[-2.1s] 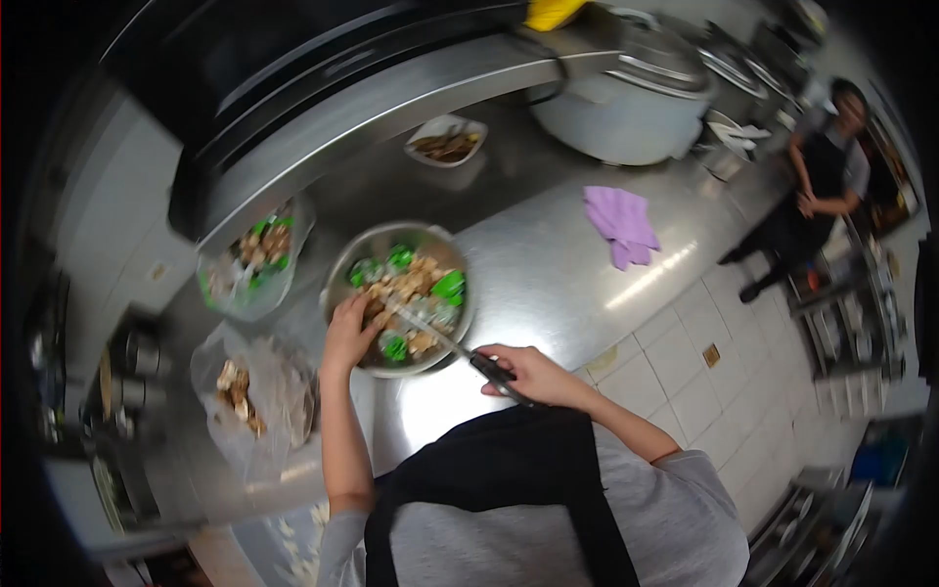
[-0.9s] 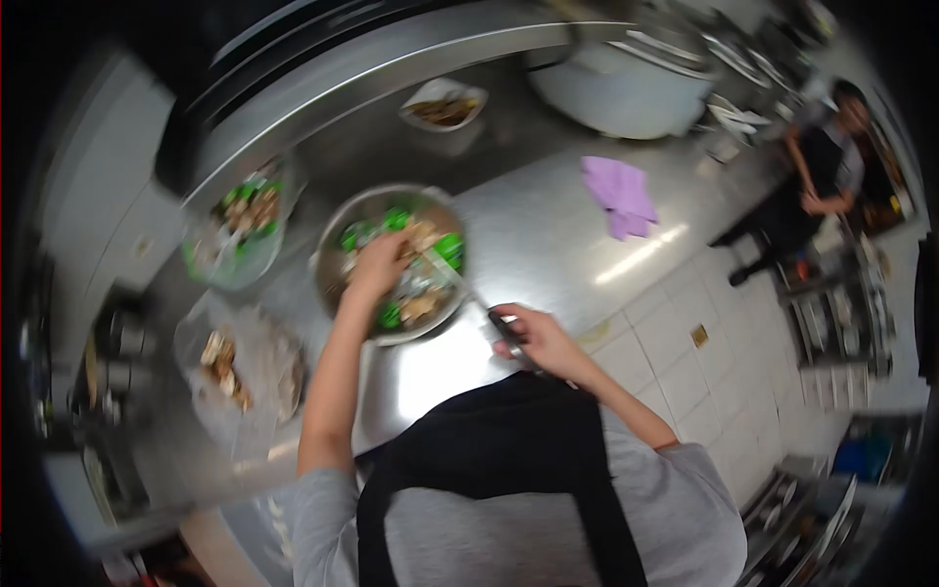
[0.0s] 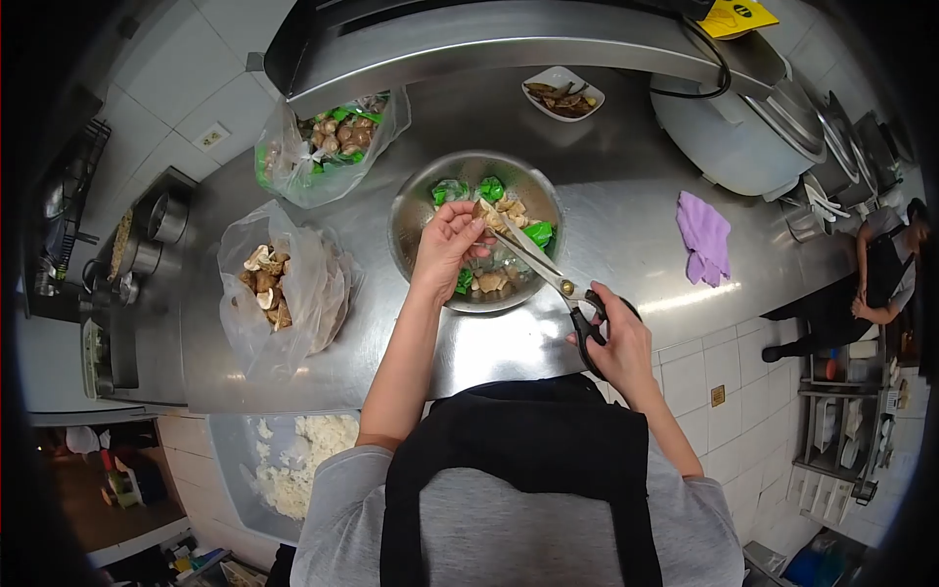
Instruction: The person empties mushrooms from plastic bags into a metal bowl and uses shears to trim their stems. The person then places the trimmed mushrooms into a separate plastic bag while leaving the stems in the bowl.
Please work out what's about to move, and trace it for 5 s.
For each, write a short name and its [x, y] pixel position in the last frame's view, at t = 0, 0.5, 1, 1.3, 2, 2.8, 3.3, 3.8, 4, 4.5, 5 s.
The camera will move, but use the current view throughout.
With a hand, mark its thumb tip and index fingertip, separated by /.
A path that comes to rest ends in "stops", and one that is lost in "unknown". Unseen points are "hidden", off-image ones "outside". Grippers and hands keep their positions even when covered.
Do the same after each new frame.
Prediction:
black-handled kitchen shears: [566, 288] [567, 279] [553, 290] [555, 284] [549, 294] [531, 308] [560, 274] [570, 276] [564, 305] [526, 275] [525, 281]
pale brown mushroom: [489, 219] [488, 227] [468, 219] [465, 207] [473, 223] [463, 201] [246, 281] hidden hidden hidden hidden
large round brown mushroom: hidden hidden hidden hidden hidden hidden hidden [442, 214] [450, 209] [443, 234] [438, 225]
left hand: [479, 218]/[478, 207] [480, 222]/[480, 220] [457, 206]/[464, 208] [454, 194]/[464, 194] [473, 200]/[485, 207] [465, 197]/[469, 188] [254, 271]/[238, 259] [440, 223]/[441, 199] [440, 216]/[436, 196] [429, 235]/[431, 230] [428, 228]/[426, 223]
right hand: [573, 335]/[597, 285] [594, 322]/[595, 267] [555, 322]/[556, 292] [577, 322]/[559, 302] [606, 304]/[550, 334] [551, 348]/[552, 306] [574, 318]/[575, 290] [582, 317]/[573, 296] [566, 344]/[566, 295] [543, 321]/[549, 257] [537, 312]/[527, 297]

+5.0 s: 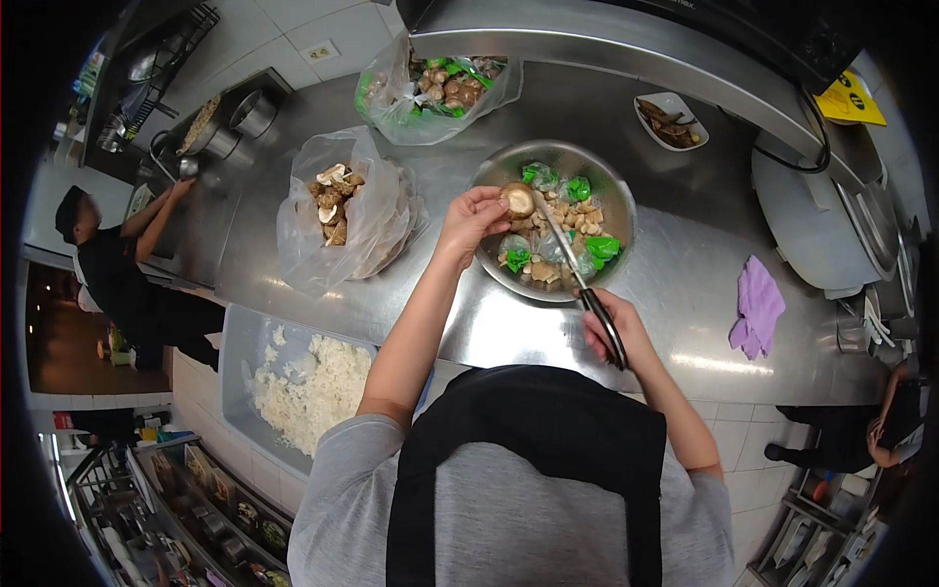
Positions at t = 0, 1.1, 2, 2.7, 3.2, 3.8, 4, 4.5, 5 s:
black-handled kitchen shears: [580, 282] [595, 302] [630, 279] [625, 287] [619, 289] [626, 280] [614, 280] [584, 287] [583, 287]
large round brown mushroom: [516, 200] [563, 226] hidden hidden hidden hidden hidden hidden hidden
cut mushroom half: hidden hidden [490, 230] [503, 237] [506, 256] [315, 237] stops
left hand: [506, 199]/[506, 195] [537, 222]/[540, 214] [494, 188]/[493, 170] [501, 260]/[504, 242] [504, 263]/[501, 250] [433, 202]/[440, 175] [516, 255]/[535, 240] [508, 215]/[515, 196] [517, 222]/[522, 215]
right hand: [581, 314]/[575, 297] [583, 351]/[593, 313] [618, 319]/[621, 296] [614, 327]/[629, 299] [610, 329]/[624, 298] [615, 320]/[628, 292] [605, 329]/[618, 294] [579, 341]/[606, 289] [599, 336]/[610, 284]

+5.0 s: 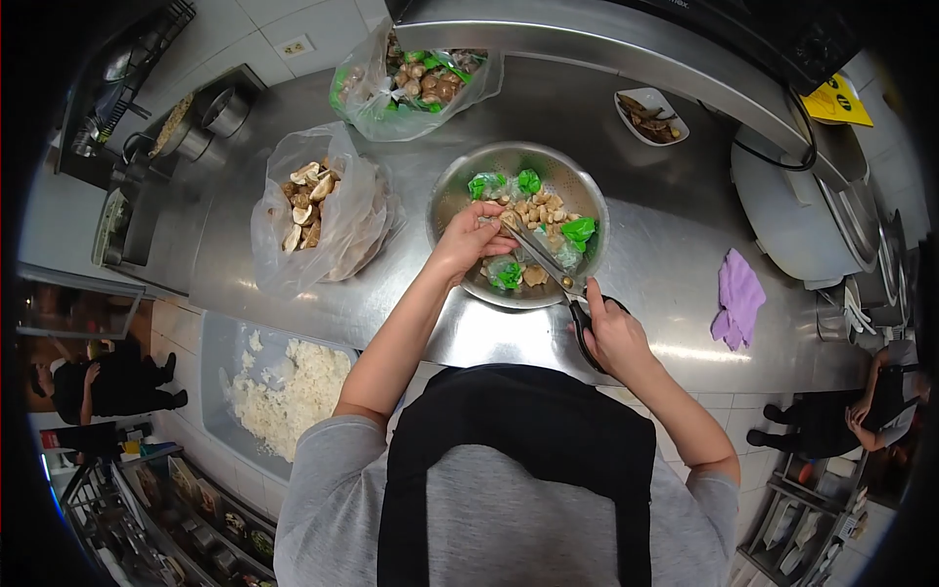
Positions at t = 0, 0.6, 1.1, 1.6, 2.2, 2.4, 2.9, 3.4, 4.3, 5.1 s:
black-handled kitchen shears: [566, 283] [575, 282] [582, 295] [589, 298] [595, 291] [597, 286] [633, 297] [619, 278] [630, 262] [622, 277]
small brown mushroom: [508, 223] [495, 199] [349, 192] [264, 196] [294, 205] hidden hidden hidden hidden hidden
crumpled green and clear wrapper: [487, 186] [487, 186] [487, 186] [487, 186] [487, 186] [487, 186] [476, 185] [513, 188] [543, 183] [543, 183]
left hand: [498, 219]/[503, 212] [490, 208]/[485, 186] [361, 206]/[330, 172] [274, 201]/[247, 188] [300, 203]/[281, 192] [429, 212]/[425, 184] [475, 213]/[480, 173] [515, 231]/[503, 177] [476, 19]/[444, 4] [481, 40]/[476, 9]
right hand: [583, 332]/[594, 280] [579, 320]/[564, 307] [582, 332]/[586, 305] [588, 339]/[596, 308] [592, 334]/[601, 302] [592, 327]/[601, 297] [625, 331]/[633, 306] [608, 311]/[621, 284] [618, 284]/[626, 276] [608, 307]/[628, 285]

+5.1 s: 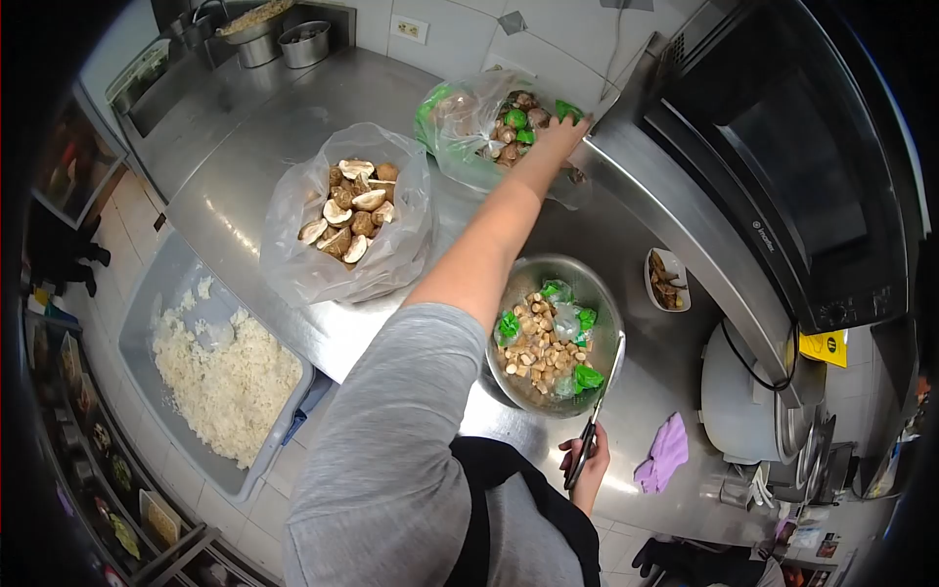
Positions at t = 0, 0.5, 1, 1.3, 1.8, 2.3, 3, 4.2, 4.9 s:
black-handled kitchen shears: [594, 414] [616, 401] [615, 421] [618, 413] [635, 396] [613, 431] [490, 454] [509, 434] [463, 403]
small green-topped plastic pack of mushrooms: hidden hidden hidden hidden [548, 258] [465, 322] [420, 352] [446, 402] [394, 374]
right hand: [575, 436]/[593, 421] [593, 424]/[611, 410] [590, 441]/[604, 434] [590, 429]/[612, 425] [616, 394]/[637, 393] [579, 440]/[592, 404] [522, 445]/[455, 443] [540, 391]/[453, 404] [465, 420]/[481, 389]

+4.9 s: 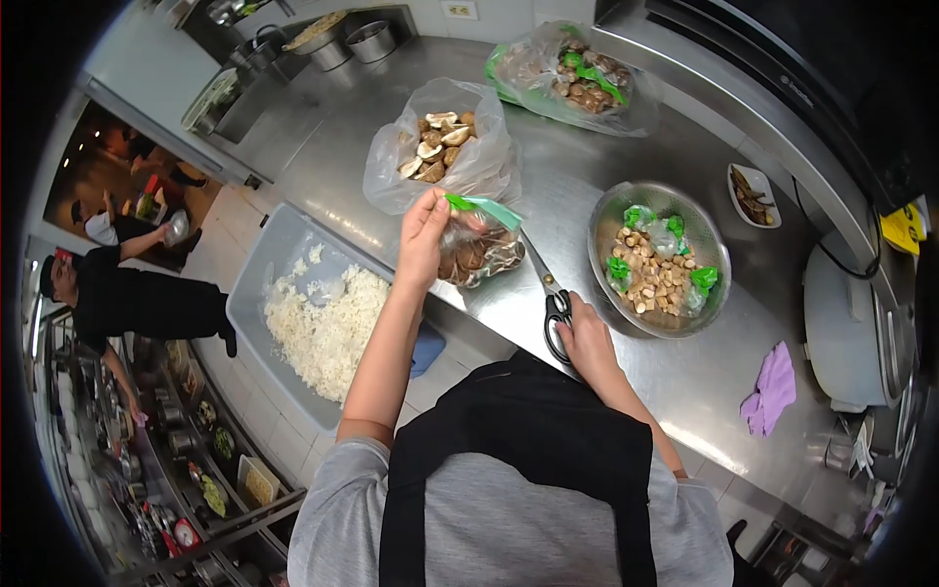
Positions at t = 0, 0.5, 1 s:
black-handled kitchen shears: [549, 283] [582, 289] [582, 289]
small green-topped plastic pack of mushrooms: [477, 244] [557, 229] [617, 185]
left hand: [443, 197]/[454, 211] [569, 163]/[569, 176] [641, 91]/[624, 94]
right hand: [559, 323]/[574, 291] [574, 234]/[572, 224] [616, 191]/[631, 207]

